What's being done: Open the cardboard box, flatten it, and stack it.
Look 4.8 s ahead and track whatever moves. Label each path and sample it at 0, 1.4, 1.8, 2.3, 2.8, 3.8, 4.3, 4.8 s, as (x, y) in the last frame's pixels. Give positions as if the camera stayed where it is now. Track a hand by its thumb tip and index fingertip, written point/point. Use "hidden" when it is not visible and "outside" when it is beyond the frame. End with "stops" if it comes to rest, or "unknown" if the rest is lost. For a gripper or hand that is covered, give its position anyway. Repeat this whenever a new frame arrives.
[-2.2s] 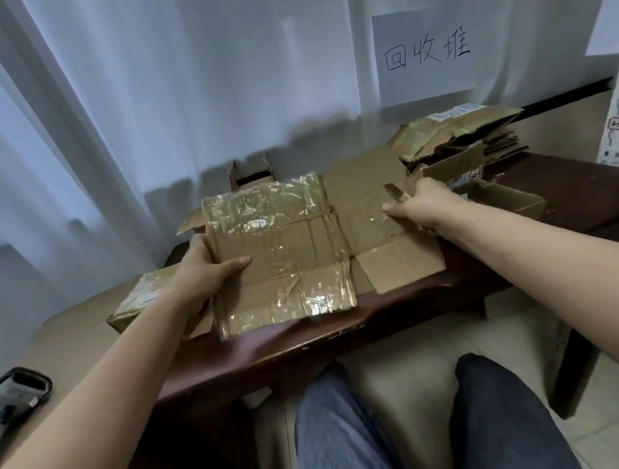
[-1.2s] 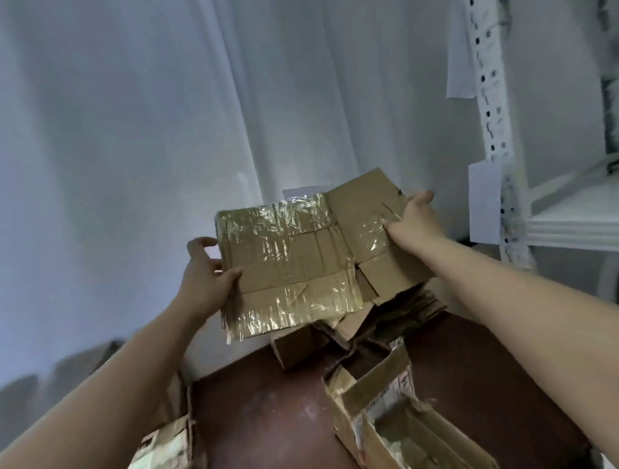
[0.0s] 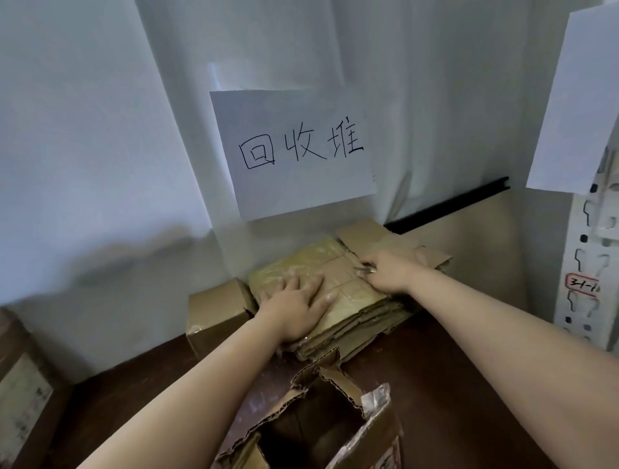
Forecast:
flattened cardboard box with shiny tape: (339, 276) (341, 252) stops
brown box with pale shipping label and red stamp: (24, 396) (24, 396) (24, 396) outside outside hidden outside outside
yellow utility knife: (367, 269) outside (19, 436) outside (54, 375) outside hidden hidden
left hand: (333, 294)/(322, 271) outside outside outside unknown
right hand: (356, 272)/(356, 263) outside outside outside (11, 385)/(80, 397) outside unknown

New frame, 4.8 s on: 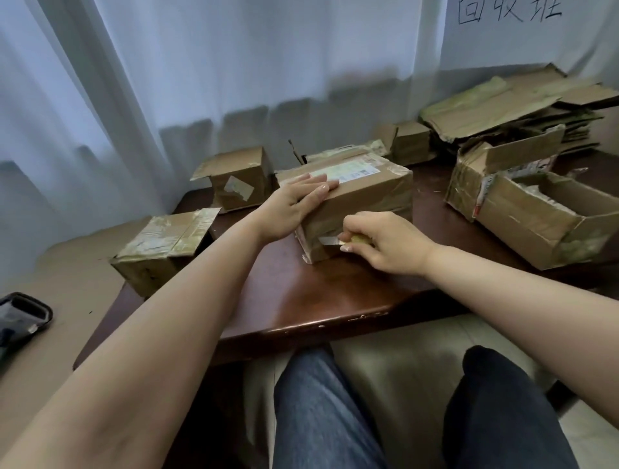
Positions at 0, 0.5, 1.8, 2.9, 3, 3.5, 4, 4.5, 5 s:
brown box with pale shipping label and red stamp: (348, 201) (349, 200) (349, 206) (331, 210) (332, 210) (333, 209) (333, 211) (331, 225) (366, 206)
yellow utility knife: (346, 239) (337, 245) (399, 217) (418, 209) (415, 209) (403, 205) (398, 215) (418, 201) (438, 205)
left hand: (324, 189)/(336, 182) (332, 198)/(338, 180) (328, 205)/(336, 185) (351, 202)/(354, 171) (349, 201)/(354, 172) (349, 201)/(353, 172) (349, 201)/(354, 172) (371, 183)/(353, 178) (389, 199)/(390, 173)
right hand: (342, 247)/(347, 245) (332, 247)/(334, 243) (398, 217)/(401, 219) (406, 204)/(409, 206) (403, 203)/(403, 204) (402, 205)/(400, 206) (404, 214)/(403, 212) (421, 199)/(422, 200) (438, 207)/(435, 208)

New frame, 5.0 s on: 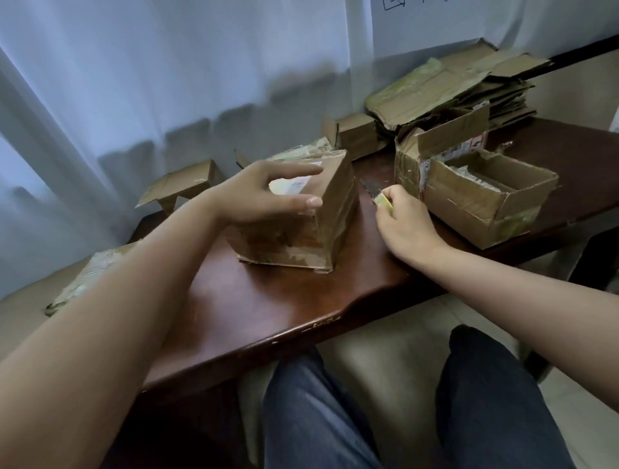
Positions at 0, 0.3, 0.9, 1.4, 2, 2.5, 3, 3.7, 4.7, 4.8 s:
brown box with pale shipping label and red stamp: (295, 215) (296, 213) (304, 218) (305, 221) (292, 220) (278, 219) (283, 217) (288, 213) stops
yellow utility knife: (380, 198) (379, 204) (369, 210) (371, 219) (376, 241) (357, 191) (326, 220) (326, 217) (340, 170) (355, 164)
left hand: (320, 203)/(323, 174) (330, 207)/(334, 170) (344, 189)/(345, 158) (344, 191)/(344, 160) (316, 211)/(327, 179) (299, 237)/(285, 197) (277, 262)/(267, 204) (277, 238)/(262, 202) (251, 202)/(249, 207) (248, 191)/(240, 191)
right hand: (380, 200)/(378, 202) (375, 205)/(376, 201) (374, 220)/(371, 207) (379, 229)/(377, 222) (371, 245)/(379, 252) (334, 197)/(335, 189) (324, 239)/(317, 192) (321, 236)/(316, 190) (308, 186)/(324, 171) (318, 169)/(335, 153)

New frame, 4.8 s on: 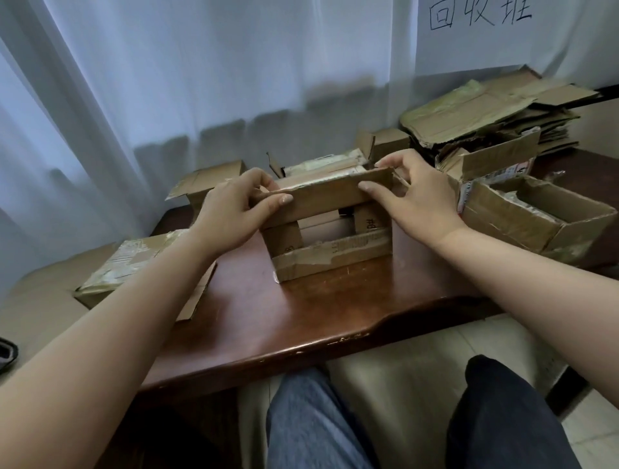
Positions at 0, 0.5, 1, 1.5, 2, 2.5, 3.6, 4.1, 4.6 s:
brown box with pale shipping label and red stamp: (327, 222) (332, 215) (332, 219) (332, 214) (331, 221) (315, 211) (338, 245) (330, 255) (330, 244)
yellow utility knife: (399, 178) (403, 178) (348, 279) (413, 206) (408, 199) (407, 200) (421, 198) (372, 240) (382, 213)
left hand: (289, 195)/(278, 194) (298, 181)/(285, 205) (301, 184)/(277, 210) (302, 182)/(287, 210) (293, 185)/(278, 182) (299, 222)/(235, 187) (274, 276)/(315, 252) (323, 263)/(320, 234) (306, 238)/(280, 210)
right hand: (360, 180)/(378, 166) (376, 174)/(399, 152) (351, 271)/(334, 269) (376, 205)/(410, 190) (388, 207)/(386, 187) (378, 211)/(372, 195) (403, 209)/(404, 225) (354, 236)/(354, 220) (365, 211)/(375, 196)

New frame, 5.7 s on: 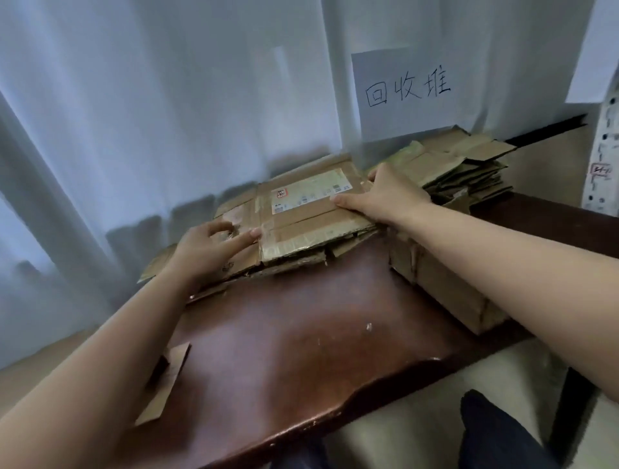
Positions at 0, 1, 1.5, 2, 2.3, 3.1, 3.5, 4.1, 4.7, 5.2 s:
brown box with pale shipping label and red stamp: (295, 218) (428, 164) (424, 181) (424, 182) (426, 172) (417, 155) (401, 165) stops
small Xiaomi box with black logo: (298, 231) (298, 231) (298, 231) (298, 231) (298, 231) (298, 231) (298, 231) (290, 239) (288, 251) (288, 274)
yellow utility knife: (367, 184) (432, 175) (450, 172) (441, 174) (447, 162) (441, 130) (375, 151) (302, 229) (296, 241) (310, 257)
left hand: (261, 230)/(240, 224) (418, 179)/(396, 173) (437, 188)/(426, 175) (439, 189)/(426, 178) (440, 180)/(422, 166) (401, 164)/(391, 145) (320, 190)/(312, 163) (258, 284)/(249, 255) (263, 260)/(249, 226) (253, 290)/(271, 293)
right hand: (328, 196)/(366, 179) (452, 153)/(469, 147) (441, 171)/(440, 164) (439, 171)/(432, 166) (438, 159)/(437, 158) (430, 140)/(434, 137) (360, 170)/(383, 170) (294, 244)/(302, 223) (294, 261)/(292, 225) (303, 261)/(302, 245)

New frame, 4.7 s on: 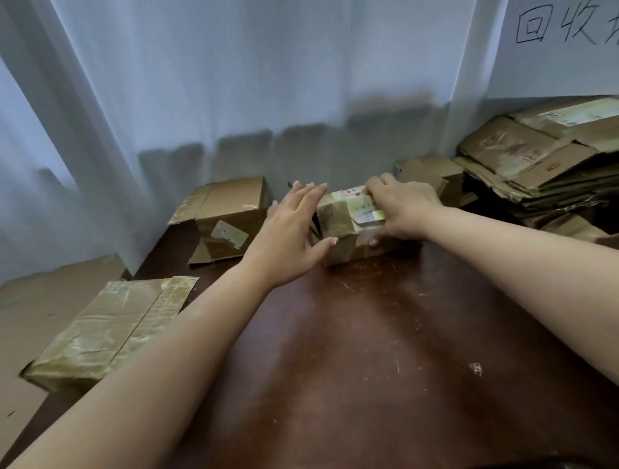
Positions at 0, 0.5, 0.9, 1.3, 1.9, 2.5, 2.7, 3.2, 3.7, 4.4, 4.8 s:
small Xiaomi box with black logo: (356, 224) (358, 259) (366, 256) (363, 256) (333, 250) stops
yellow utility knife: (373, 216) (407, 248) (413, 254) (410, 227) (398, 204) (338, 285) (331, 279) (332, 277) (355, 266) (346, 269) (392, 243)
left hand: (335, 236)/(323, 184) (316, 274)/(338, 282) (318, 263)/(317, 221) (357, 289)/(353, 295) (308, 217)/(305, 226) (308, 219)/(291, 219) (309, 220)/(290, 219) (306, 223)/(290, 220) (308, 223)/(292, 220) (308, 223)/(294, 218) (309, 226)/(297, 219)
right hand: (366, 241)/(371, 193) (394, 251)/(402, 230) (419, 254)/(410, 238) (405, 231)/(401, 216) (393, 215)/(392, 195) (349, 286)/(342, 279) (349, 281)/(340, 275) (357, 279)/(345, 274) (381, 265)/(369, 264) (367, 267)/(356, 266) (419, 256)/(410, 246)

